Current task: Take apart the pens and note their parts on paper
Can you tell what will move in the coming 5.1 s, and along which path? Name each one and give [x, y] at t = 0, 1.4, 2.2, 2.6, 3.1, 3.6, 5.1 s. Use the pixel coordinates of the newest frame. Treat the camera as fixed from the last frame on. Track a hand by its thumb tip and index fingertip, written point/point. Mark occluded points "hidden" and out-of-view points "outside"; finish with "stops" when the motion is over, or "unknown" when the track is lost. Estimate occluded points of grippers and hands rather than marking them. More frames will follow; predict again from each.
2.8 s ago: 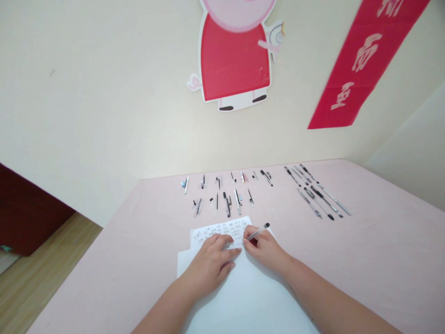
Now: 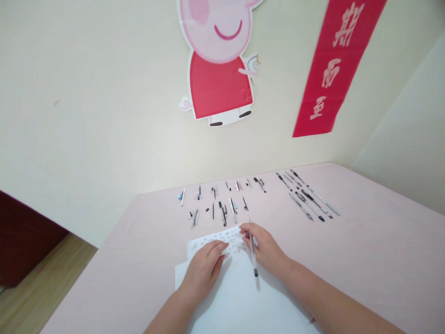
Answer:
clear pen with grey grip: [253, 252] [255, 235] [248, 236] [246, 237] [246, 236] [236, 233] [278, 184]
left hand: [221, 257]/[229, 247] [219, 249]/[222, 248] [222, 252]/[225, 250] [222, 252]/[225, 250] [222, 252]/[225, 251] [215, 246]/[217, 244] [221, 253]/[225, 252]
right hand: [247, 238]/[239, 231] [238, 241]/[243, 240] [240, 239]/[238, 241] [239, 241]/[237, 241] [238, 241]/[237, 243] [250, 224]/[252, 226] [284, 188]/[287, 190]

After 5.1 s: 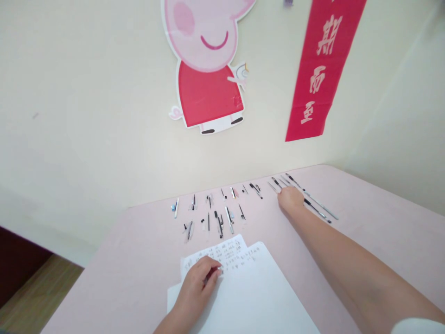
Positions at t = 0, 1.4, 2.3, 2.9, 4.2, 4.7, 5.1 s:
clear pen barrel with black grip: [256, 190] [253, 188] [265, 212] [263, 219] [228, 262] [222, 269] [213, 272]
left hand: [218, 271]/[221, 270] [218, 270]/[222, 271] [218, 270]/[223, 271] [230, 275]/[236, 276] [225, 258]/[229, 256] [213, 248]/[220, 253] [209, 247]/[215, 251]
right hand: [281, 194]/[284, 195] [254, 191]/[252, 185] [272, 216]/[263, 207] [265, 221]/[261, 220] [235, 261]/[233, 265] [246, 238]/[241, 239] [258, 224]/[257, 219]

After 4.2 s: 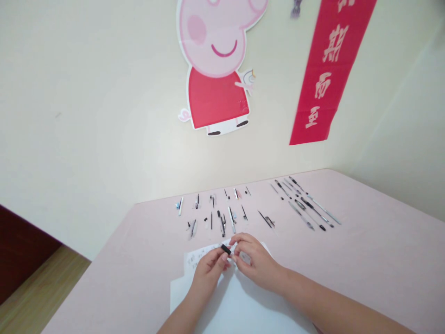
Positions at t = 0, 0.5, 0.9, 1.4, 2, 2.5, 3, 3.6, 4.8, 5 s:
clear pen barrel with black grip: [232, 255] [225, 263] [217, 264] [210, 264] [206, 263] [209, 260] [217, 262] hidden [222, 261] [222, 261]
black ink refill: [264, 218] [264, 218] [262, 215] [260, 223] [262, 226] [264, 220] [250, 224] [246, 228] [233, 250] [233, 250]
left hand: [228, 254]/[231, 253] [217, 245]/[223, 250] [213, 243]/[218, 247] [213, 241]/[217, 249] [212, 240]/[215, 247] [211, 240]/[217, 246] [226, 252]/[227, 256] unknown
right hand: [237, 257]/[235, 261] [248, 236]/[243, 237] [260, 225]/[259, 220] [264, 227]/[264, 231] [270, 229]/[265, 228] [262, 217]/[260, 216] [254, 219]/[253, 220] [253, 222]/[251, 222] [238, 247]/[235, 245] [241, 244]/[236, 242]

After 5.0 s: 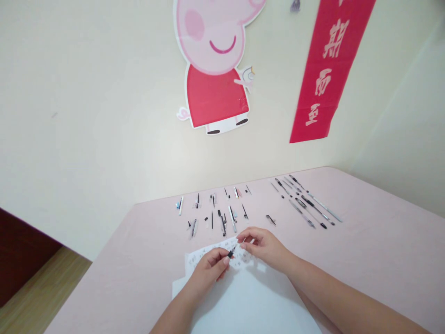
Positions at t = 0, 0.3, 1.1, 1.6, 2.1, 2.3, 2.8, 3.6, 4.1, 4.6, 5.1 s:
clear pen barrel with black grip: [223, 261] [216, 254] [217, 254] [217, 254] [220, 256] [220, 256] [222, 257] [223, 259] stops
small silver pen tip cone: hidden hidden [274, 217] [273, 212] [246, 237] [242, 241] [239, 246] [239, 250] stops
left hand: [230, 258]/[231, 260] [223, 250]/[225, 252] [223, 252]/[226, 253] [224, 253]/[227, 254] [227, 256]/[229, 257] [228, 257]/[230, 256] [229, 258]/[232, 257] stops
right hand: [242, 244]/[237, 242] [262, 220]/[257, 218] [278, 223]/[272, 222] [274, 213]/[272, 215] [245, 239]/[245, 238] [243, 243]/[242, 245] [243, 248]/[241, 249] [243, 250]/[240, 252] [242, 252]/[239, 254] [241, 252]/[239, 254] [240, 250]/[243, 256]

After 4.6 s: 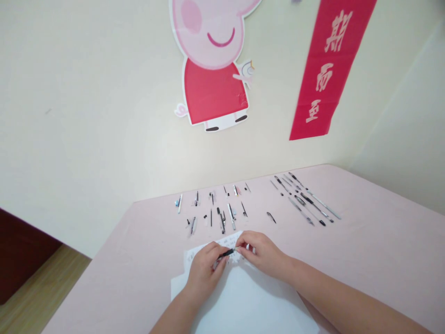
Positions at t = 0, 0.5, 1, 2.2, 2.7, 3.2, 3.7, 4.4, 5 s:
clear pen barrel with black grip: [222, 256] [224, 256] [225, 257] [227, 255] [239, 247] [261, 223] [252, 239] [250, 246] [250, 251]
left hand: [227, 257]/[231, 254] [228, 258]/[232, 254] [228, 258]/[232, 254] [227, 258]/[230, 254] [226, 257]/[229, 246] [219, 254]/[226, 248] [216, 254]/[223, 249] stops
right hand: [240, 249]/[238, 252] [239, 248]/[242, 254] [238, 249]/[241, 254] [238, 253]/[237, 251] [240, 248]/[243, 250] [247, 237]/[246, 235] [235, 245]/[231, 248] [236, 259]/[235, 259] [238, 261]/[234, 261]

